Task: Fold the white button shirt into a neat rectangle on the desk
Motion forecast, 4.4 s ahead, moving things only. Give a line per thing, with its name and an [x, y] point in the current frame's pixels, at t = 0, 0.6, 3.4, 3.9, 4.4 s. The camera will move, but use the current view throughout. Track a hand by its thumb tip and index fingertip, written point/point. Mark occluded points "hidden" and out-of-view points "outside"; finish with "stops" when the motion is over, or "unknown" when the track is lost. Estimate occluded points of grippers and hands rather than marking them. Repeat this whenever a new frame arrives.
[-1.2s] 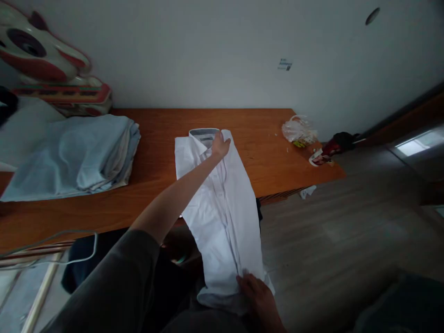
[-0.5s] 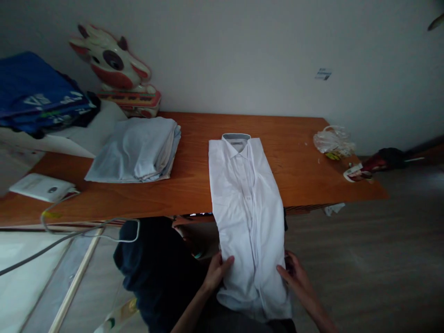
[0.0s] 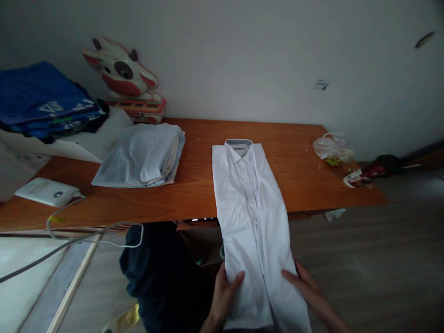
white button shirt: [255, 228] [257, 230] [256, 213] [255, 217] [255, 218]
left hand: [244, 271]/[240, 256] [247, 297]/[235, 271] [225, 258]/[239, 257] [227, 266]/[240, 260] [222, 274]/[235, 271]
right hand: [288, 270]/[284, 260] [285, 278]/[280, 272] [305, 255]/[301, 250] [307, 272]/[287, 269] [312, 273]/[290, 276]

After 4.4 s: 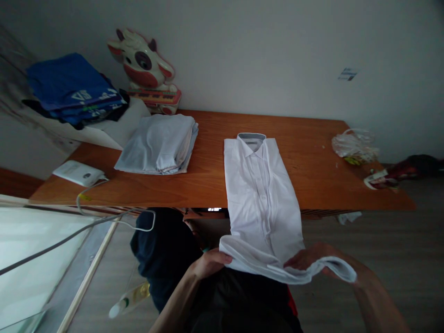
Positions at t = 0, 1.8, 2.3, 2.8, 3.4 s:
white button shirt: [265, 212] [258, 180] [256, 179] [255, 170] [255, 170]
left hand: [230, 262]/[242, 261] [242, 143]/[244, 145] [230, 179]/[234, 169] [271, 216]/[273, 200] [251, 217]/[254, 200]
right hand: [323, 271]/[298, 271] [271, 145]/[269, 151] [276, 182]/[272, 171] [252, 181]/[247, 170] [258, 189]/[258, 174]

